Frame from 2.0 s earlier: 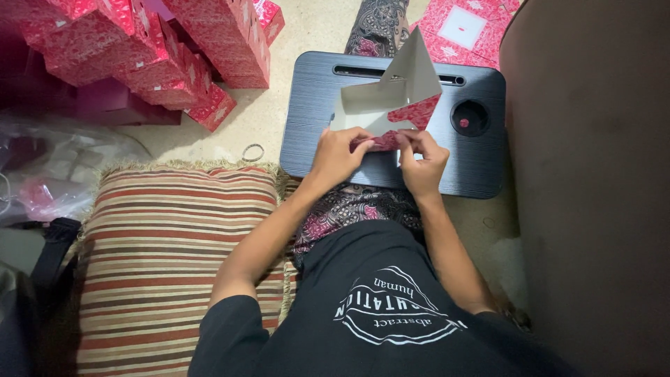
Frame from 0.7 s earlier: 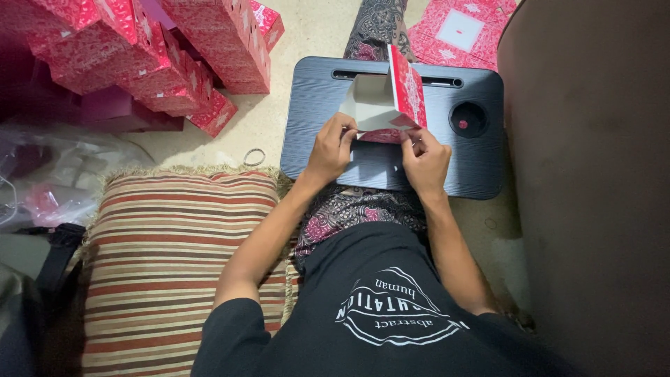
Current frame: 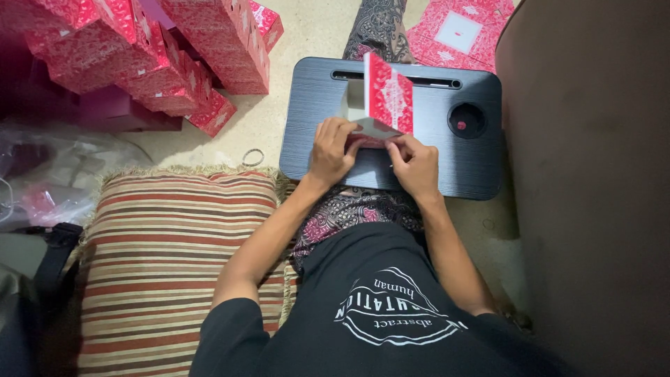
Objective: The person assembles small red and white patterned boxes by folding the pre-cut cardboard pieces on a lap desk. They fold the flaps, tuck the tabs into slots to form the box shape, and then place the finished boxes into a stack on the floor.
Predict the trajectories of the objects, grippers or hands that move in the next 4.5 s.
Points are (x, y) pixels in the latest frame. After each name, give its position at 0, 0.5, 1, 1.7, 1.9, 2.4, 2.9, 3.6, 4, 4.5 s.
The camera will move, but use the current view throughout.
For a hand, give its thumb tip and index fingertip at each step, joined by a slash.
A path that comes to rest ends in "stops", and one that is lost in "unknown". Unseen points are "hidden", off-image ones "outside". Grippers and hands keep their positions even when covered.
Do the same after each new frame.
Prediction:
red and white patterned box: (377, 105) (380, 107) (377, 109) (374, 169) (373, 170) (382, 181) (388, 183) (373, 177) (378, 160) (375, 158)
left hand: (366, 138)/(358, 129) (369, 139)/(369, 144) (387, 167)/(391, 141) (358, 137)/(353, 104) (346, 130)/(356, 119) (357, 147)/(372, 154) (384, 185)/(387, 178) (361, 145)/(371, 127) (345, 133)/(340, 125) (348, 157)/(349, 106)
right hand: (389, 146)/(388, 143) (382, 149)/(382, 148) (389, 143)/(390, 141) (397, 166)/(410, 167) (412, 160)/(420, 170) (414, 161)/(419, 133) (386, 166)/(392, 165) (414, 165)/(393, 138) (416, 147)/(419, 129) (406, 142)/(414, 137)

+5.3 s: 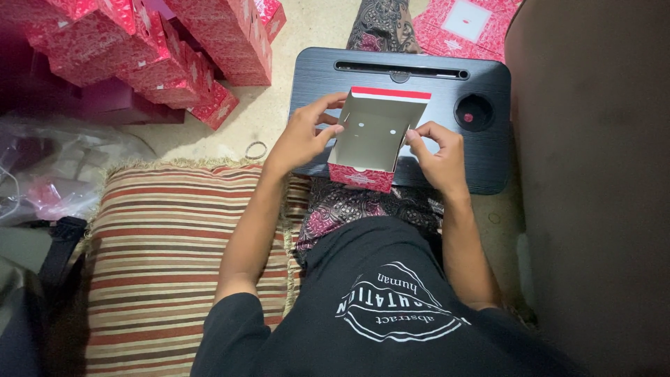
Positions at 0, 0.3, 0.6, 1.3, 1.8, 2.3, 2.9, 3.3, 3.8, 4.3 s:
red and white patterned box: (372, 141) (374, 139) (379, 140) (383, 139) (386, 138) (388, 139) (386, 135) (387, 131) (384, 125) (380, 113)
left hand: (340, 128)/(349, 95) (338, 122)/(347, 95) (345, 125)/(351, 95) (351, 133)/(355, 98) (349, 135)/(356, 100) (350, 137)/(359, 102) (349, 138)/(360, 104) (356, 143)/(363, 101) (363, 128)/(363, 124) (357, 126)/(355, 127)
right hand: (408, 132)/(409, 144) (411, 130)/(409, 144) (417, 130)/(414, 144) (417, 128)/(413, 143) (425, 126)/(426, 138) (424, 130)/(427, 140) (419, 136)/(423, 142) (415, 139)/(440, 119) (415, 132)/(417, 122) (403, 137)/(406, 127)

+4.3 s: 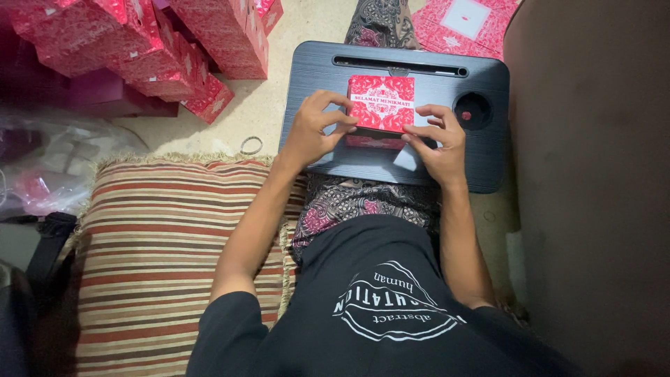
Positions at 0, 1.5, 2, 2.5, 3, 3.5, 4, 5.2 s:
red and white patterned box: (380, 110) (393, 111) (388, 116) (388, 117) (390, 117) (395, 113) (397, 117) (368, 93)
left hand: (356, 123)/(354, 124) (372, 152)/(366, 131) (374, 170)/(364, 142) (374, 170)/(362, 138) (369, 147)/(356, 128) (371, 138)/(370, 123) (372, 130)/(366, 101) (354, 149)/(358, 87)
right hand: (402, 135)/(405, 125) (390, 129)/(373, 117) (388, 130)/(369, 120) (384, 133)/(370, 119) (376, 144)/(362, 122) (371, 144)/(371, 130) (419, 119)/(426, 91) (423, 124)/(412, 99)

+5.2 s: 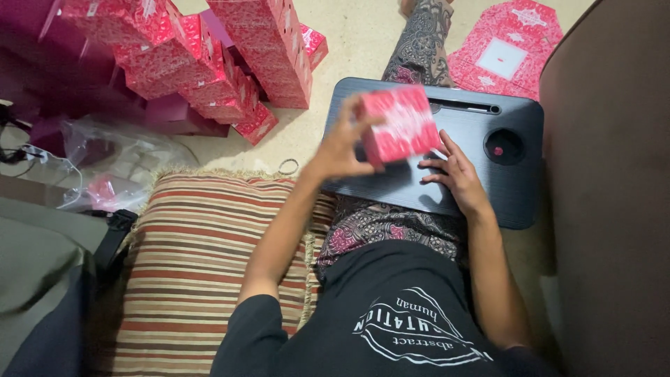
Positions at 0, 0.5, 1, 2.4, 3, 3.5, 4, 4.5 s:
red and white patterned box: (399, 125) (314, 56) outside hidden outside stops
right hand: (451, 156)/(441, 132) (448, 158)/(436, 141) (449, 158)/(435, 144) (417, 145)/(406, 132) (475, 43)/(477, 30) (469, 77)/(465, 59) (473, 71)/(473, 69) (473, 64)/(474, 65)

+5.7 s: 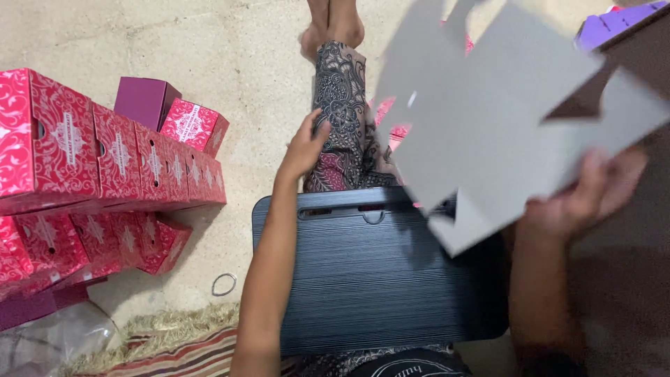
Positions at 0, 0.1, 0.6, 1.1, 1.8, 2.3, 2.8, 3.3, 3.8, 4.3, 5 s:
red and white pre-cut cardboard box blank: (497, 110) (450, 173) (373, 230) (376, 282) (369, 282) (369, 277) (367, 278) (371, 304) (380, 296) stops
left hand: (329, 120)/(321, 108) (314, 112)/(322, 105) (347, 134)/(347, 137) (361, 266)/(360, 269) (362, 279)/(359, 270) (360, 286)/(359, 248) (343, 260)/(363, 251) (344, 362)/(360, 347) outside/(384, 280) (361, 266)/(356, 238) (354, 253)/(352, 253)
right hand: (588, 157)/(606, 147) (557, 210)/(562, 221) outside (406, 347)/(399, 341) (344, 270)/(352, 213) (394, 254)/(405, 204) (392, 348)/(381, 326) (405, 353)/(394, 325) (427, 238)/(428, 236) (369, 262)/(372, 247) (385, 253)/(387, 251)

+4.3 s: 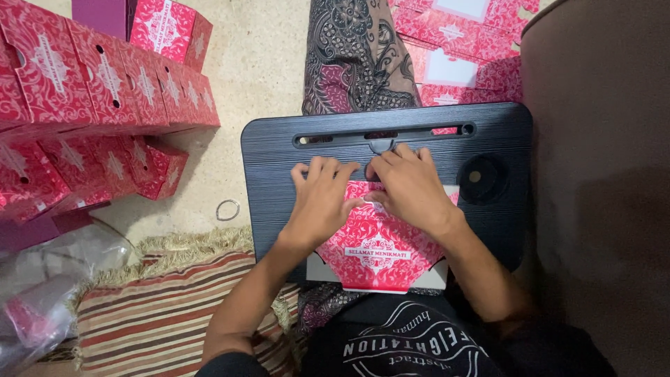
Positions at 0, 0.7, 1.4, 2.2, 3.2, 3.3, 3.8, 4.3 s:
red and white pre-cut cardboard box blank: (379, 236) (376, 234) (369, 221) (372, 208) (373, 206) (374, 206) (366, 179) (373, 192)
left hand: (362, 199)/(358, 169) (353, 186)/(351, 186) (299, 211)/(319, 169) (310, 166)/(314, 161) (287, 190)/(305, 132) (287, 171)/(285, 113) (367, 305)/(389, 239) (361, 271)/(372, 262)
right hand: (371, 196)/(375, 180) (389, 187)/(392, 185) (440, 211)/(430, 171) (434, 158)/(436, 166) (449, 99)/(451, 81) (454, 99)/(456, 75) (382, 256)/(385, 217) (403, 273)/(384, 245)

